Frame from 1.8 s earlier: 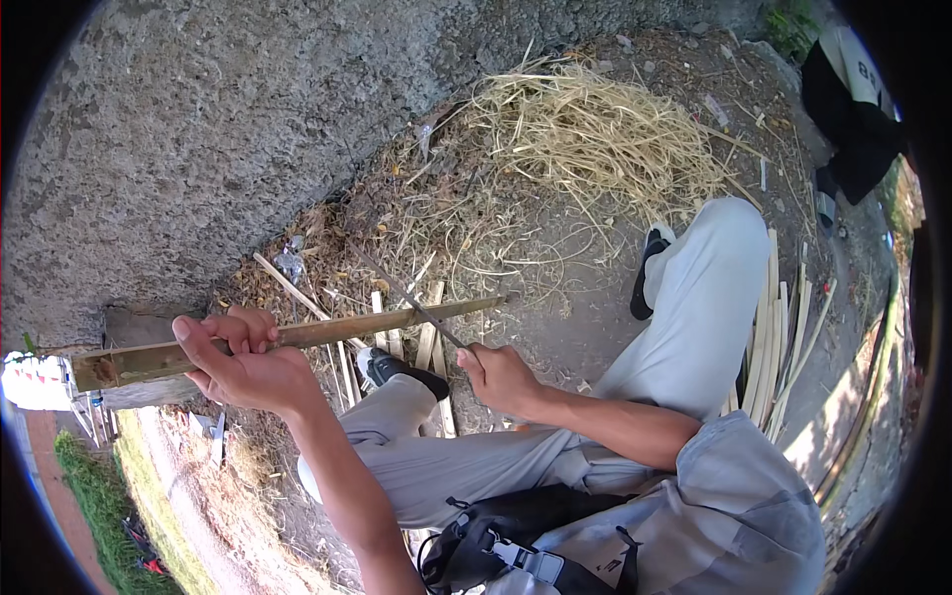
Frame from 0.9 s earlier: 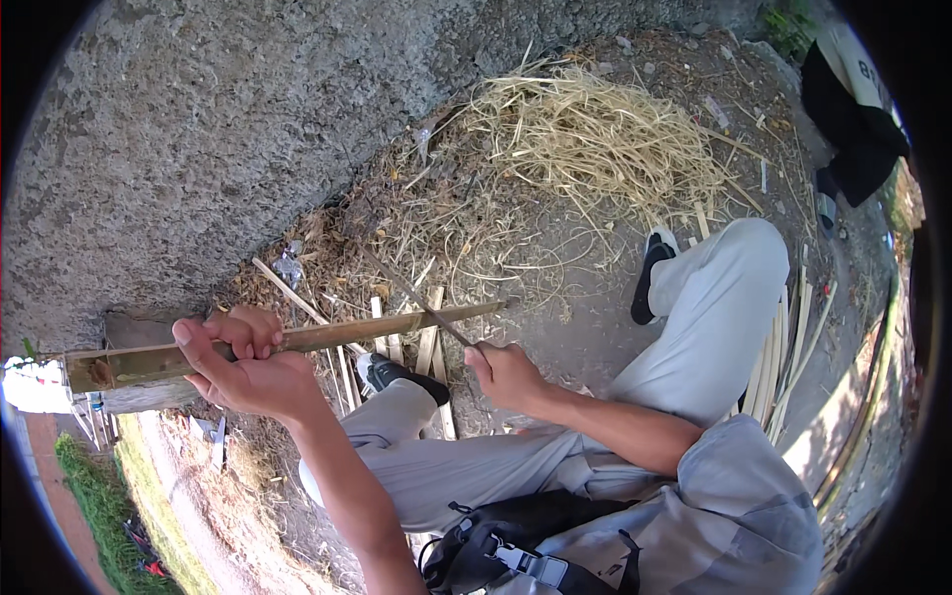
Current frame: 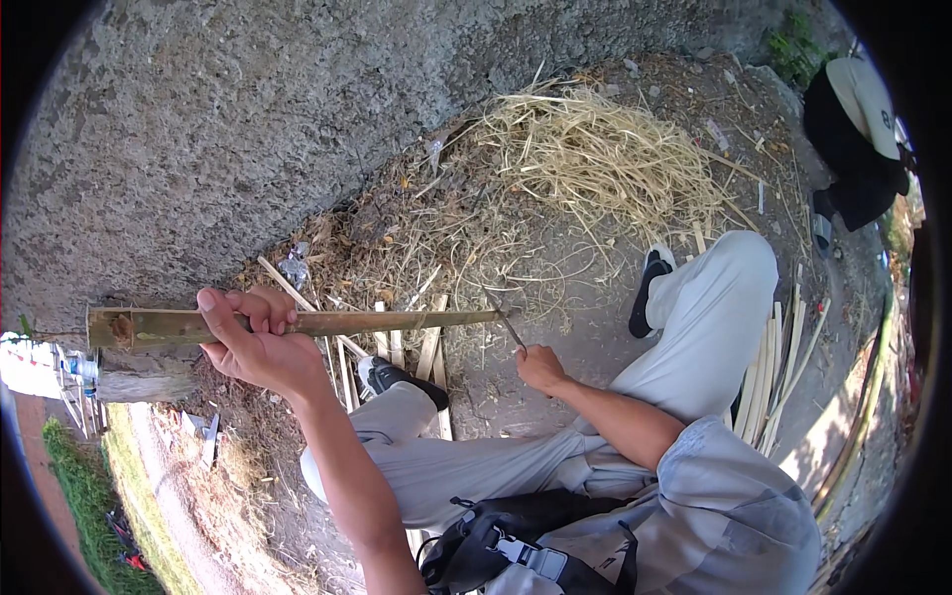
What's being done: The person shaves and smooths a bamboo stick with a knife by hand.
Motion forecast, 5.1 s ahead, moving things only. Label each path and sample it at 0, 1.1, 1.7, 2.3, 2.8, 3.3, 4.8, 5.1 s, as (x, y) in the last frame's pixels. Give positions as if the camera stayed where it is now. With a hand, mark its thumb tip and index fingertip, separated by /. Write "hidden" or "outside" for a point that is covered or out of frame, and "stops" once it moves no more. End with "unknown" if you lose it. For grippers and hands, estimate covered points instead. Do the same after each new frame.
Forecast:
flat bamboo stick: (335, 323) (351, 311) (360, 323) (377, 323) (397, 325) (373, 335) (376, 315) (366, 321)
long knife with wooden handle: (507, 324) (426, 299) (426, 297) (410, 297) (430, 292) (416, 302) (478, 307) (485, 316)
left hand: (200, 291)/(230, 308) (201, 322)/(248, 292) (209, 339)/(260, 296) (207, 367)/(277, 320) (214, 399)/(289, 348) (197, 399)/(265, 353) (198, 373)/(274, 324) (189, 385)/(259, 334)
right hand: (518, 344)/(527, 362) (472, 341)/(490, 358) (469, 337)/(483, 362) (458, 347)/(470, 369) (468, 339)/(479, 362) (448, 348)/(457, 366) (491, 341)/(500, 365) (483, 336)/(492, 354)

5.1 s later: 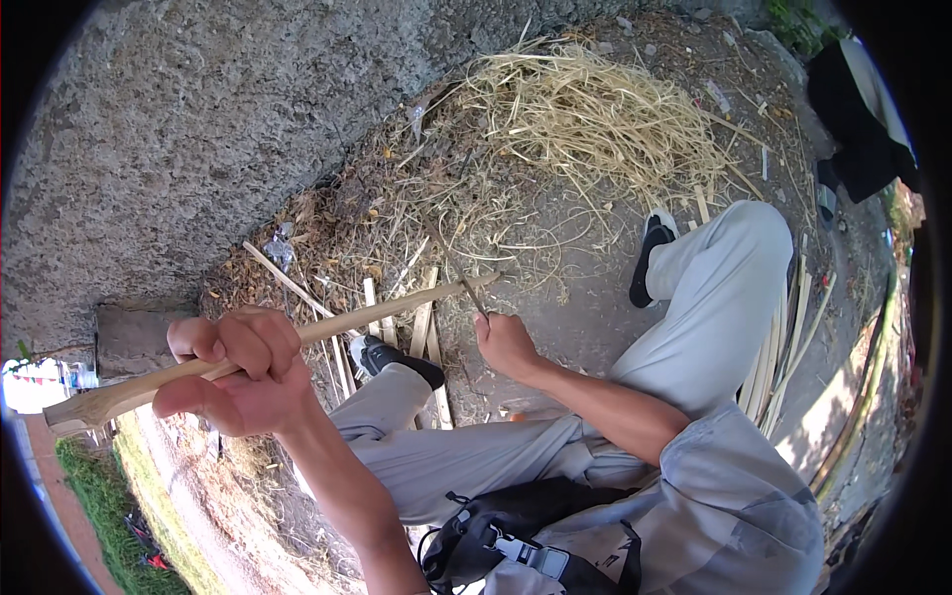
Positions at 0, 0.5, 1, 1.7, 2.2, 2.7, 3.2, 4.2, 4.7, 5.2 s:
flat bamboo stick: (327, 327) (338, 336) (352, 341) (312, 325) (306, 328) (304, 330) (308, 335) (308, 329) (312, 334) (324, 320)
long knife with wooden handle: (472, 295) (491, 289) (492, 292) (445, 307) (412, 310) (414, 312) (389, 304) (357, 303) (354, 300) (396, 293)
left hand: (157, 416)/(215, 357) (172, 426)/(232, 372) (176, 445)/(246, 386) (146, 385)/(200, 341) (143, 373)/(192, 334) (147, 370)/(191, 334) (156, 379)/(205, 343) (153, 375)/(210, 336) (159, 383)/(217, 339) (162, 383)/(227, 330)
right hand: (470, 316)/(482, 334) (490, 310)/(503, 330) (499, 313)/(510, 333) (456, 327)/(468, 341) (441, 336)/(455, 345) (441, 339)/(455, 354) (430, 348)/(445, 362) (407, 355)/(423, 373) (412, 348)/(429, 363) (433, 330)/(452, 350)

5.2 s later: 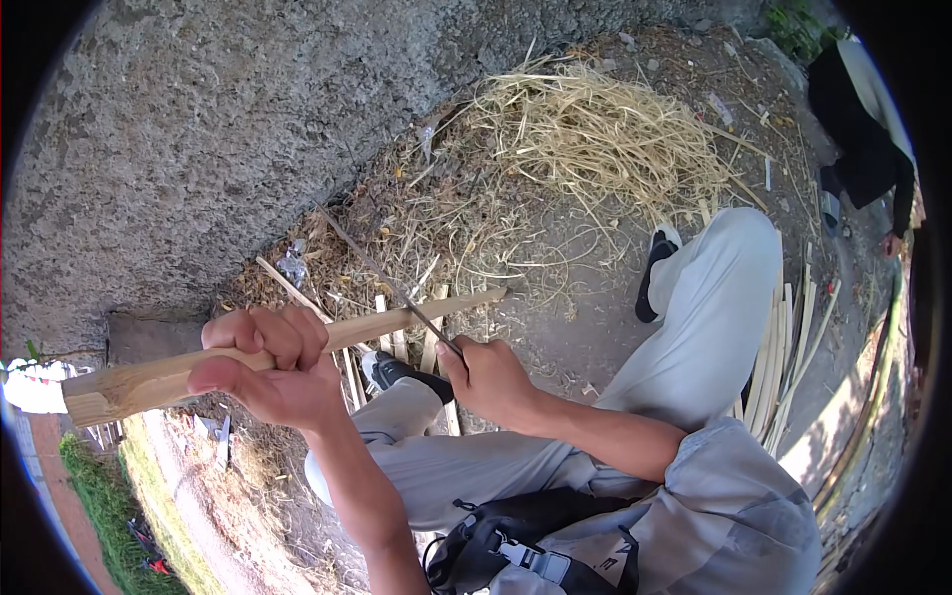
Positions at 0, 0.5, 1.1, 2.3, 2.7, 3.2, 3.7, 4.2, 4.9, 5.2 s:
flat bamboo stick: (345, 332) (343, 327) (333, 345) (322, 339) (323, 334) (318, 330) stops
long knife with wooden handle: (411, 306) (455, 318) (430, 303) (465, 313) (484, 312) (481, 313) (476, 314) (463, 318) (520, 319) (512, 311)
left hand: (185, 386)/(250, 338) (173, 379)/(235, 336) (176, 397)/(231, 357) (173, 380)/(227, 341) (173, 371)/(229, 337) (168, 359)/(224, 327) (163, 351)/(218, 322) stops
right hand: (446, 343)/(464, 363) (469, 337)/(483, 354) (460, 339)/(475, 354) (475, 335)/(487, 353) (490, 331)/(501, 345) (492, 335)/(504, 347) (489, 338)/(501, 348) (480, 341)/(490, 350) (523, 339)/(534, 349) (517, 332)/(529, 343)

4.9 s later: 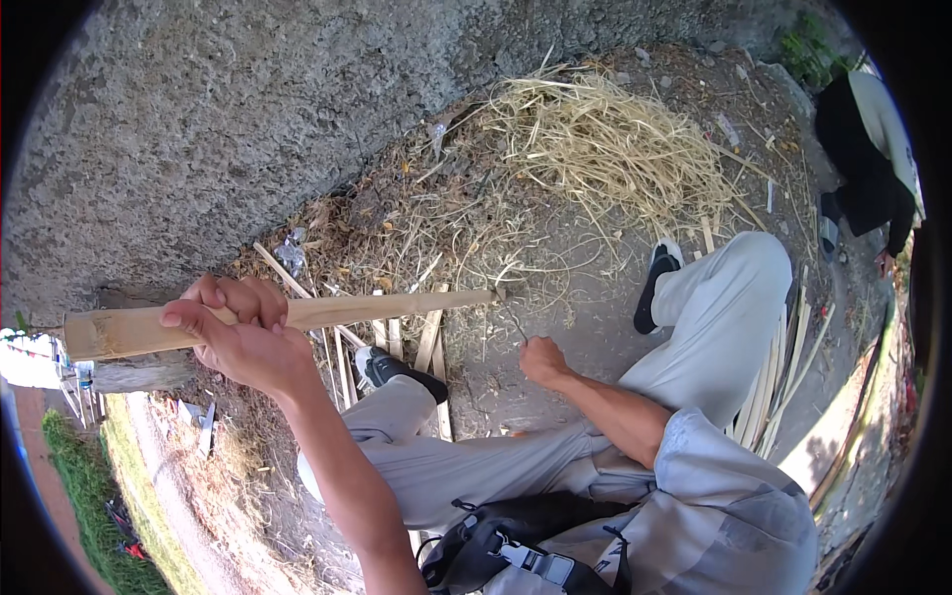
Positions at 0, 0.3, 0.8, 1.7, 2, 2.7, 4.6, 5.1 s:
flat bamboo stick: (324, 311) (321, 308) (318, 303) (317, 305) (320, 307) (302, 318) (302, 325) (295, 315)
long knife with wooden handle: (515, 320) (508, 312) (466, 302) (511, 315) (506, 308) (498, 323) (509, 328) (519, 312)
left hand: (151, 313)/(214, 289) (150, 320)/(216, 291) (145, 308)/(210, 279) (153, 305)/(206, 287) (159, 296)/(211, 285) (134, 310)/(187, 308) (137, 319)/(196, 313) (150, 297)/(190, 297)
right hand: (517, 340)/(527, 351) (512, 332)/(523, 345) (497, 337)/(504, 342) (524, 337)/(531, 349) (514, 337)/(521, 358) (513, 345)/(521, 352) (523, 348)/(535, 354) (520, 339)/(533, 357)

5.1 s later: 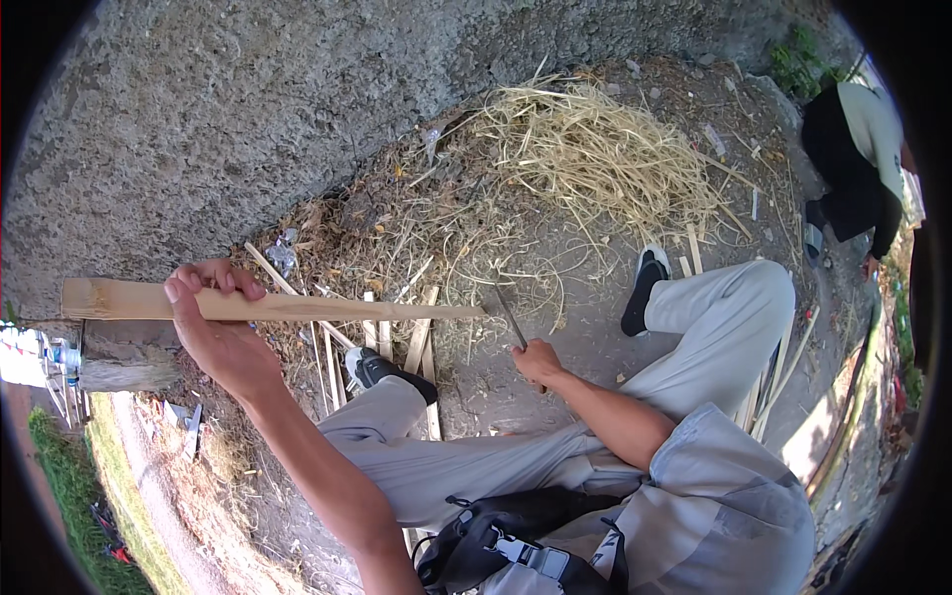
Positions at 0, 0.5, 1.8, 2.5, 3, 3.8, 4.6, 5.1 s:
flat bamboo stick: (303, 308) (306, 333) (312, 334) (308, 336) (310, 332) (312, 333) (307, 331) (330, 331)
long knife with wooden handle: (510, 318) (429, 324) (451, 340) (463, 334) (480, 338) (495, 337) (496, 335) (453, 318)
left hand: (159, 284)/(199, 286) (171, 306)/(211, 331) (188, 304)/(212, 346) (188, 303)/(216, 347) (192, 296)/(215, 342) (192, 296)/(215, 340) (191, 296)/(215, 341) (172, 378)/(253, 344)
right hand: (512, 344)/(524, 362) (460, 358)/(469, 369) (470, 366)/(481, 367) (479, 367)/(488, 370) (489, 368)/(497, 371) (501, 363)/(510, 366) (500, 365)/(511, 368) (459, 356)/(471, 357)

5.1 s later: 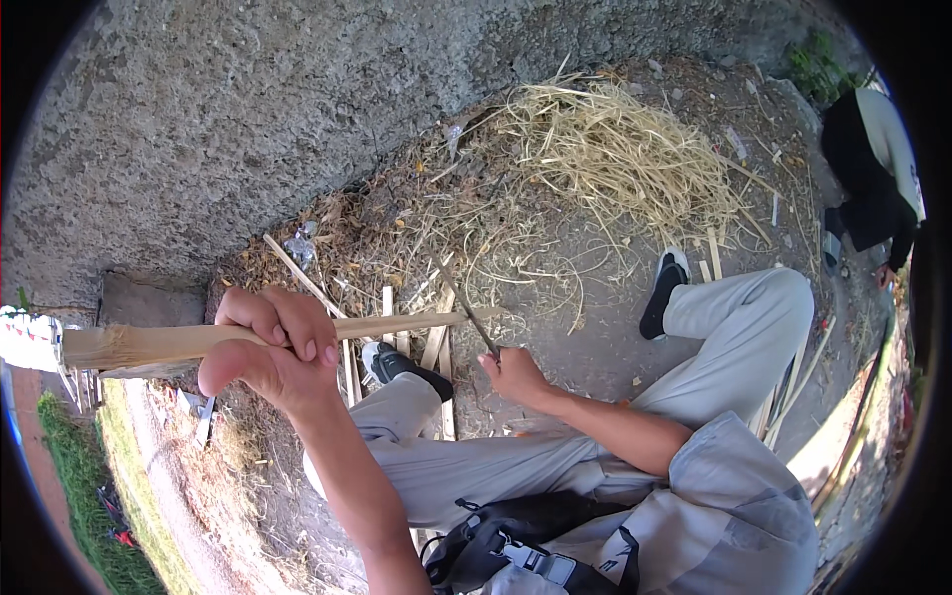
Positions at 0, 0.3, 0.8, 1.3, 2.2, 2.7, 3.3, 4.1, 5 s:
flat bamboo stick: (351, 327) (350, 329) (342, 331) (345, 339) (349, 342) (234, 340) (232, 336) (262, 347) (265, 340)
long knife with wooden handle: (473, 317) (452, 309) (453, 312) (481, 315) (431, 302) (460, 190) (432, 298) (437, 292) (436, 277)
left hand: (189, 371)/(272, 338) (210, 331)/(271, 347) (224, 305)/(261, 339) (232, 294)/(273, 334) (242, 294)/(278, 337) (247, 280)/(285, 325) (270, 270)/(289, 328) (284, 276)/(309, 326) (296, 263)/(319, 321)
right hand: (478, 355)/(489, 356) (471, 354)/(489, 365) (473, 346)/(497, 377) (496, 325)/(485, 347) (463, 352)/(475, 370) (485, 295)/(497, 315) (475, 338)/(494, 351) (481, 333)/(497, 344) (486, 344)/(497, 352)

